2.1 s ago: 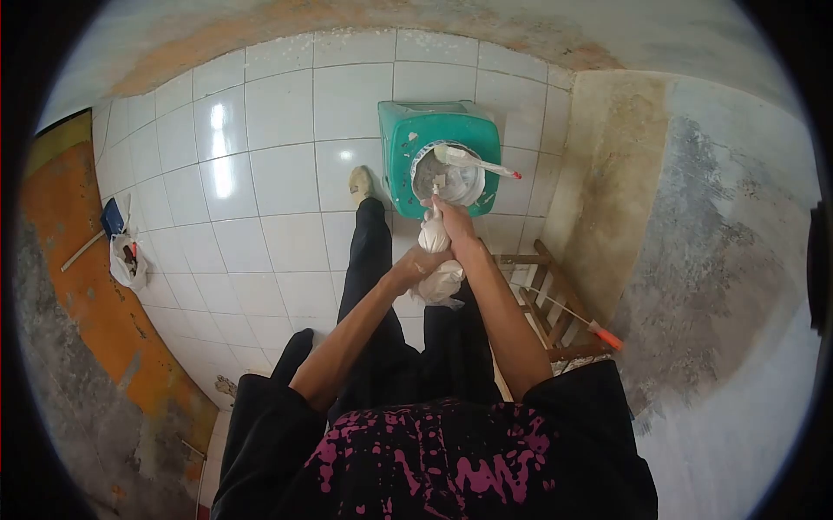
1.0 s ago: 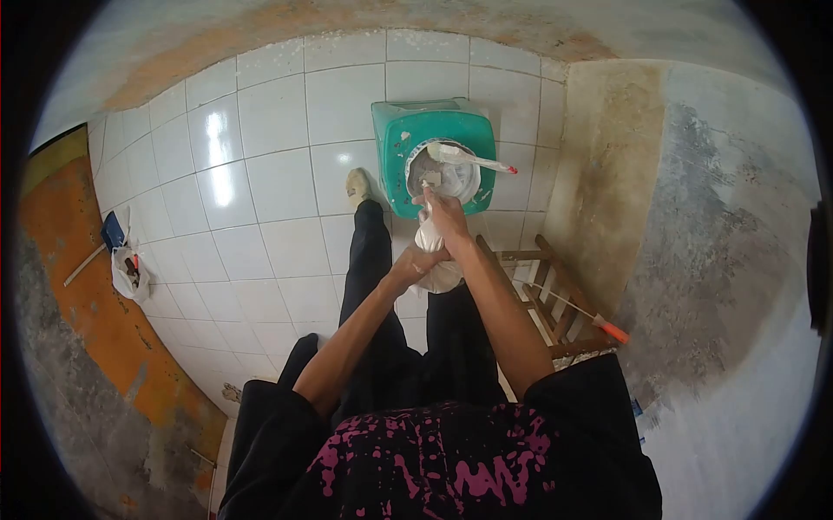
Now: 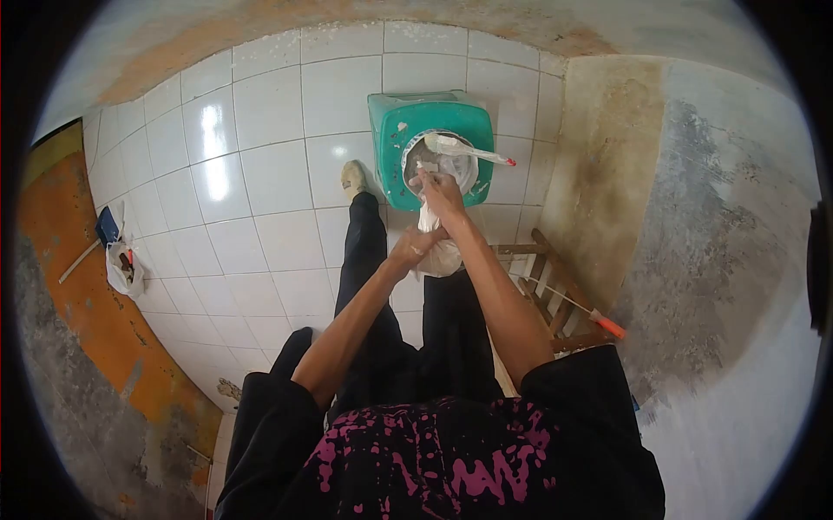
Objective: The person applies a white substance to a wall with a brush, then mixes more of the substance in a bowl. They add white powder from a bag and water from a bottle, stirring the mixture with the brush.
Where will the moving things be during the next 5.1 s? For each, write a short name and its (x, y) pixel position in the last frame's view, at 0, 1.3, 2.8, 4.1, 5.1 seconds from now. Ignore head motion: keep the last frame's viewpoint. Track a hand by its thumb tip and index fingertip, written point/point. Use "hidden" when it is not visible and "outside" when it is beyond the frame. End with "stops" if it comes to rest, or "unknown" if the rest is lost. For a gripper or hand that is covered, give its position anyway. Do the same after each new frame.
plastic bag of white powder: (433, 235) (450, 243) (446, 247) (403, 258) (423, 254)
left hand: (444, 240)/(445, 234) (464, 246)/(453, 247) (447, 260)/(463, 250) (413, 266)/(412, 251) (433, 260)/(433, 251)
right hand: (421, 169)/(414, 186) (445, 180)/(438, 195) (444, 184)/(433, 197) (434, 196)/(419, 198) (445, 189)/(432, 192)

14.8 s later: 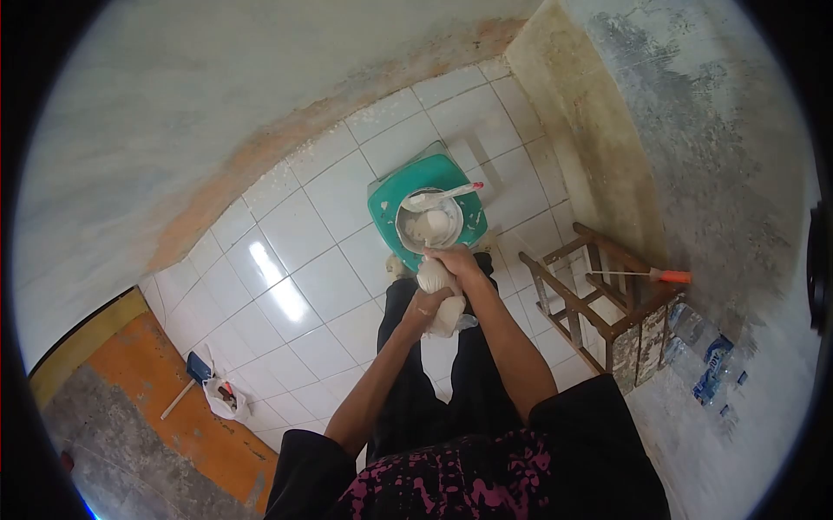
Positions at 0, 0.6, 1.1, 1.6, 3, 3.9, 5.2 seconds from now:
left hand: (450, 293)/(451, 293) (463, 293)/(468, 296) (454, 297)/(455, 296) (449, 295)/(451, 297) (447, 305)/(453, 297) (451, 297)/(446, 297) (451, 303)/(448, 302)
right hand: (423, 251)/(427, 253) (444, 243)/(445, 244) (432, 258)/(433, 251) (428, 253)/(430, 250) (431, 250)/(432, 250) (427, 255)/(428, 253) (431, 250)/(432, 253)

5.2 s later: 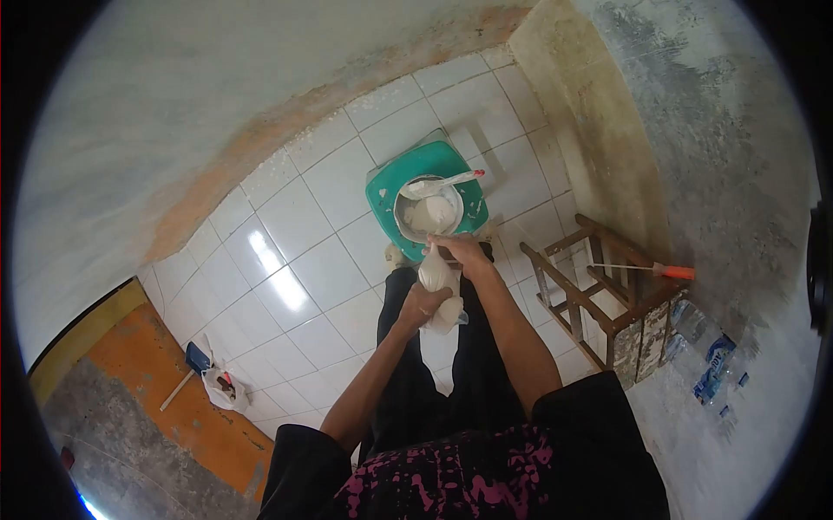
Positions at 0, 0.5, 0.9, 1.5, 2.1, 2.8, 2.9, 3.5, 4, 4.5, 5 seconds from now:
plastic bag of white powder: (439, 283) (438, 283) (439, 282) (437, 286) (437, 287) (439, 287) (438, 288) (432, 276) (429, 268) stops
left hand: (449, 293)/(446, 293) (449, 291)/(444, 289) (453, 300)/(447, 292) (449, 299)/(437, 301) (447, 301)/(430, 301) (453, 302)/(434, 301) (452, 301)/(432, 301) (445, 287)/(428, 279) (444, 277)/(421, 267) stops

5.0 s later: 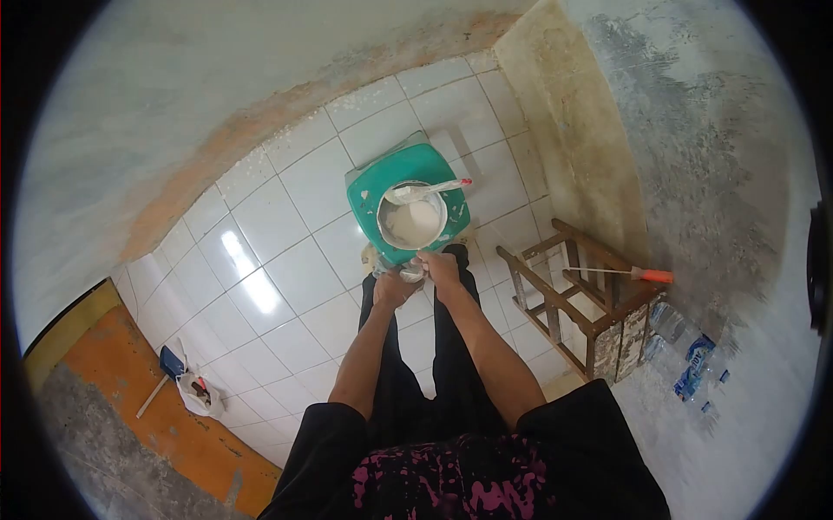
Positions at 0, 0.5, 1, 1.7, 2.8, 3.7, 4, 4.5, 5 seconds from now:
plastic bag of white powder: (410, 273) (405, 286) (471, 368) (661, 398) (628, 362) (656, 381) (650, 374) (633, 358) (632, 360)
left hand: (426, 284)/(403, 270) (419, 289)/(401, 278) (465, 370)/(477, 351) (639, 388)/(648, 375) (615, 377)/(594, 371) (627, 379)/(624, 371) (630, 380)/(625, 373) (612, 375)/(602, 369) (609, 375)/(599, 368)
right hand: (420, 253)/(416, 257) (416, 279)/(419, 299) (489, 407)/(479, 402) (676, 434)/(667, 427) (651, 359)/(647, 355) (678, 405)/(675, 399) (650, 381)/(645, 378) (631, 364)/(628, 364) (631, 371)/(634, 363)

